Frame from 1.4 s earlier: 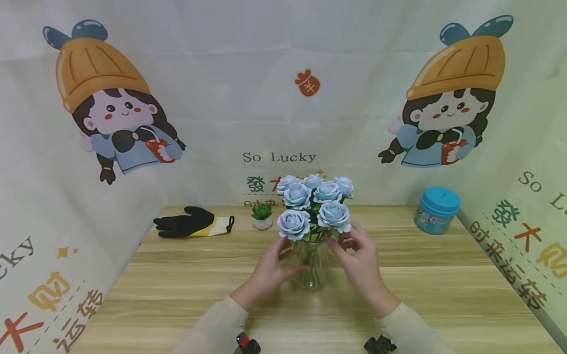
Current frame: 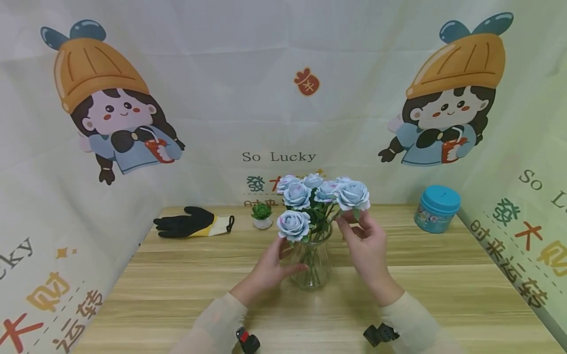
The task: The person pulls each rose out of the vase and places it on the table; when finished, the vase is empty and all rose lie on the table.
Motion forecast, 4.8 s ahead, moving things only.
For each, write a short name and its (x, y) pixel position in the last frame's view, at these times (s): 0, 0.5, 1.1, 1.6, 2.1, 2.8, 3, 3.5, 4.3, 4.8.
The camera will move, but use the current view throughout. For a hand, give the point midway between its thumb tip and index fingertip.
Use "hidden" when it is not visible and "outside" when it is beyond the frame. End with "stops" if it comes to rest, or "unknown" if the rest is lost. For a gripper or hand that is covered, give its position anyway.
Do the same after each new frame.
pale blue rose: (353, 195) (371, 172) (417, 137) (420, 149) (425, 181) (445, 226) (450, 233) (446, 243) stops
right hand: (329, 213) (344, 196) (377, 170) (391, 182) (409, 209) (438, 245) (443, 251) (443, 256) (433, 255) (381, 246)

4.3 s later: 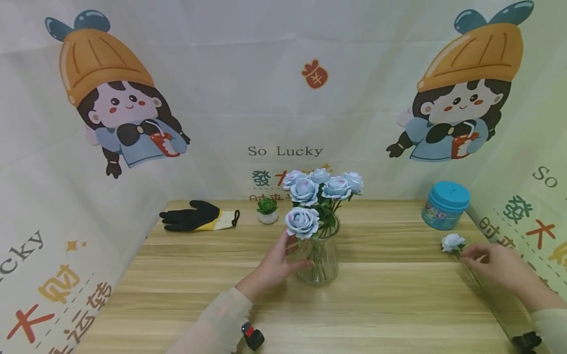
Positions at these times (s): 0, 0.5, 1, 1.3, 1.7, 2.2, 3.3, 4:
pale blue rose: (353, 182) (353, 182) (353, 182) (353, 182) (353, 182) (352, 181) (353, 177) (362, 162)
right hand: (440, 253) (388, 243) (347, 228) (334, 213) (332, 204) (329, 206) (331, 202) (343, 191)

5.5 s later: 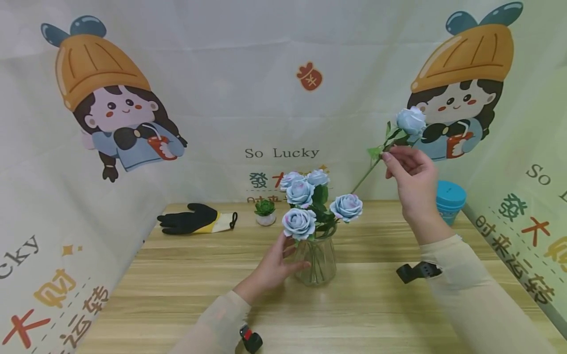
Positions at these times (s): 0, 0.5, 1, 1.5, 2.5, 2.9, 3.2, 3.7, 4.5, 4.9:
pale blue rose: (411, 122) (435, 111) (432, 149) (426, 194) (417, 235) (413, 241) stops
right hand: (373, 154) (395, 147) (403, 181) (411, 219) (411, 252) (409, 257) (404, 250) (360, 232) (327, 222) (328, 220)

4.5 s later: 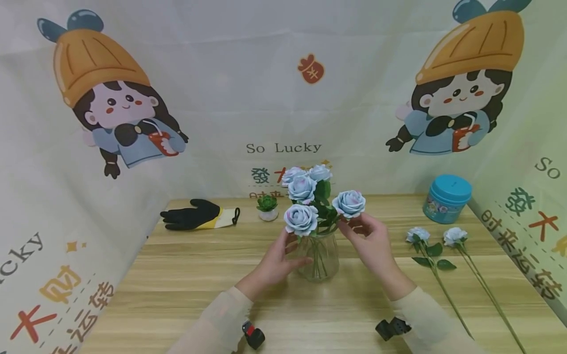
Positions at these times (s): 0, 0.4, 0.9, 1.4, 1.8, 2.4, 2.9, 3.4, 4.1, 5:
pale blue rose: (349, 204) (350, 202) (351, 193) (349, 176) (351, 162) (362, 141) (392, 113) (420, 94) (400, 154) (390, 216)
right hand: (330, 218) (330, 216) (330, 210) (330, 201) (333, 190) (342, 172) (363, 151) (386, 139) (382, 187) (383, 234)

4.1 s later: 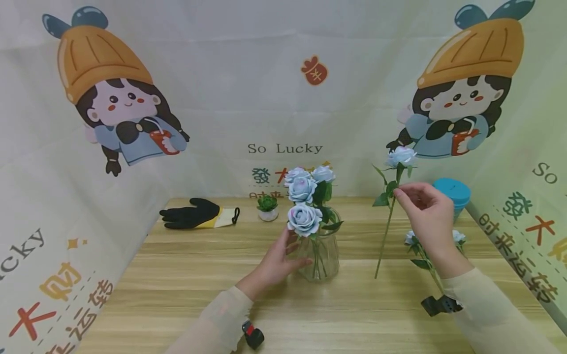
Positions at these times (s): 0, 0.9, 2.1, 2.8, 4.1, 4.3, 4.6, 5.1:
pale blue rose: (401, 156) (391, 218) (386, 233) stops
pale blue rose: (305, 219) (305, 219) (305, 219) (305, 219) (302, 219) (302, 219) (303, 216) (310, 205)
right hand: (383, 188) (382, 235) (381, 245) (352, 233) (307, 230) (307, 229) (305, 228) (307, 222)

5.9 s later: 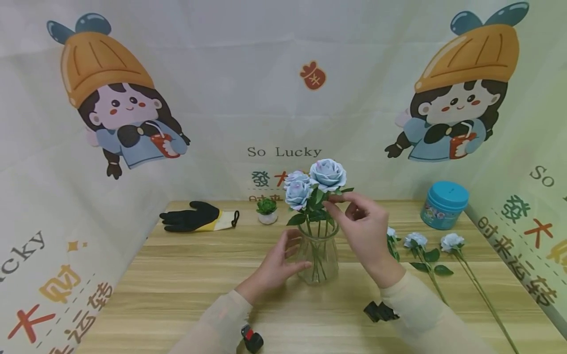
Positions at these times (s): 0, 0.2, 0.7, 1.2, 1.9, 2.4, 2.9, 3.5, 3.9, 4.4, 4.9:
pale blue rose: (328, 175) (335, 164) (354, 135) (389, 100) (384, 159) (372, 192) (361, 214) (355, 230) (351, 236) stops
right hand: (316, 200) (322, 192) (336, 170) (367, 144) (368, 192) (362, 216) (354, 233) (347, 244) (345, 249) (344, 240) (325, 237)

